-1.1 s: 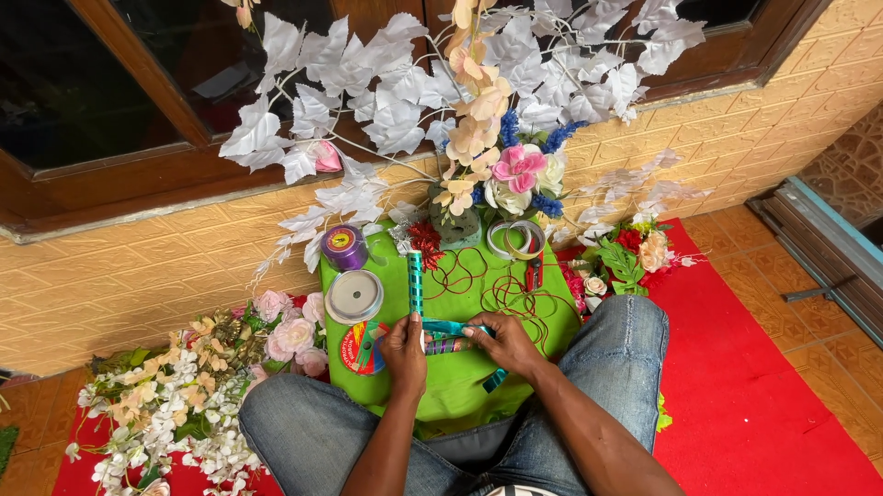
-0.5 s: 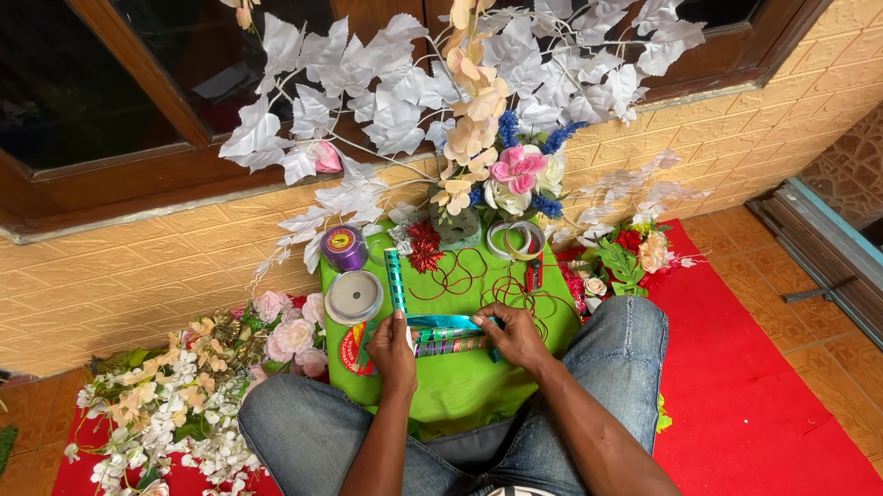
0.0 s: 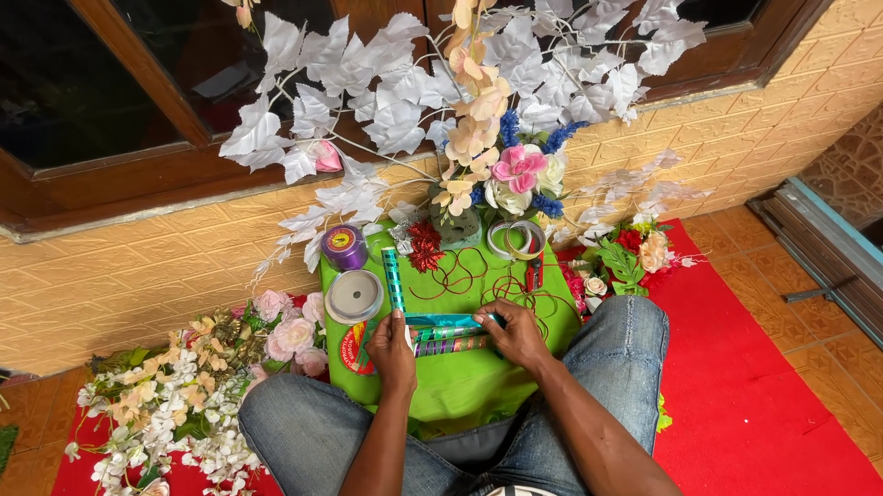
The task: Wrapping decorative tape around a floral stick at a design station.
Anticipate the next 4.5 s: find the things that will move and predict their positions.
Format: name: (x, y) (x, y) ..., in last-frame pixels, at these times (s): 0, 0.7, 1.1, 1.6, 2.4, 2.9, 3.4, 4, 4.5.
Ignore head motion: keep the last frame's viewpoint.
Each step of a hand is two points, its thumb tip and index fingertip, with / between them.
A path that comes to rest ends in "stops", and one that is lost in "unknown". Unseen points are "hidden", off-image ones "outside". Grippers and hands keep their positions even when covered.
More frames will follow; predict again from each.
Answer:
floral stick with teal foil wrapping: (397, 296) (409, 295) (405, 294) (411, 293) (410, 295) (410, 297) (415, 297) (421, 299) (413, 296)
shiny teal decorative tape strip: (446, 321) (450, 312) (447, 310) (453, 316) (455, 321) (455, 324) (461, 329) (461, 333) (457, 327)
left hand: (399, 314)/(406, 311) (402, 309)/(416, 307) (400, 309)/(414, 305) (410, 309)/(419, 310) (411, 312)/(418, 311) (411, 313)/(417, 313) (415, 314)/(421, 314) (420, 318)/(429, 320) (412, 313)/(424, 319)
right hand: (476, 315)/(477, 316) (483, 306)/(483, 305) stops

